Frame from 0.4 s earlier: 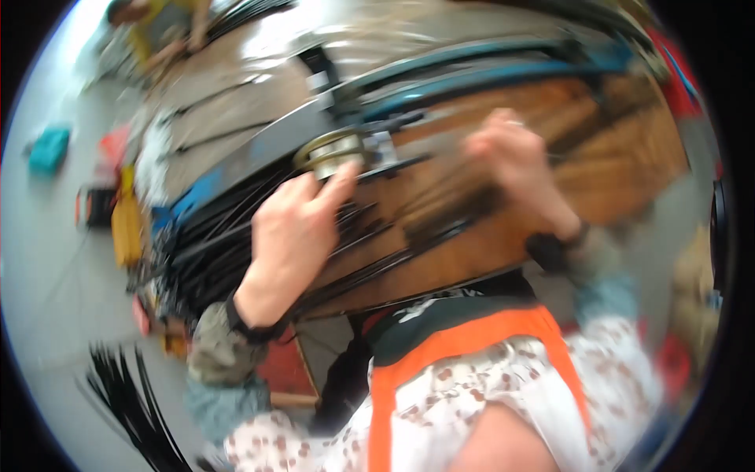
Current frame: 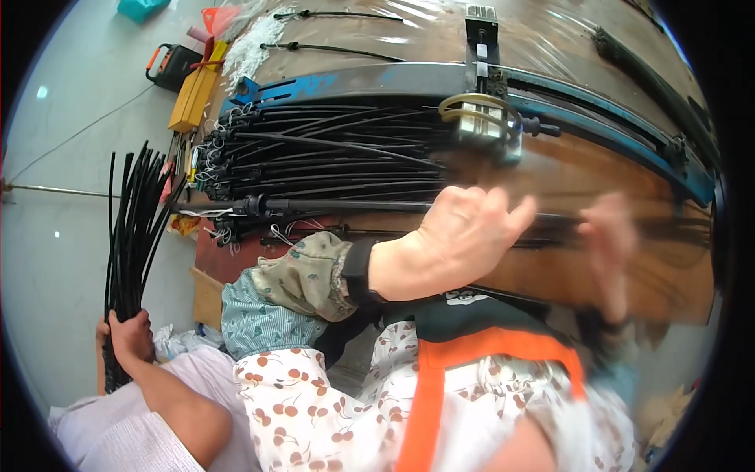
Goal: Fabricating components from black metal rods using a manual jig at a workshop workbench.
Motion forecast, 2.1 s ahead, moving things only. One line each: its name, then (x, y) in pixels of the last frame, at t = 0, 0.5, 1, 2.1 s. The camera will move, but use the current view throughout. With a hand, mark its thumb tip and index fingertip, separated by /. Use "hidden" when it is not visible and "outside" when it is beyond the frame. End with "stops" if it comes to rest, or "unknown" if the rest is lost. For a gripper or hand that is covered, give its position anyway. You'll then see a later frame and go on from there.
black cable rod with end fittings: (377, 206) (248, 13) (148, 19) (239, 5)
long thin coil spring: hidden (631, 97) outside (537, 31)
left hand: (491, 227)/(516, 202) outside (149, 19)/outside outside
right hand: (577, 220)/(583, 212) (635, 143)/(635, 126) outside (469, 30)/(464, 34)

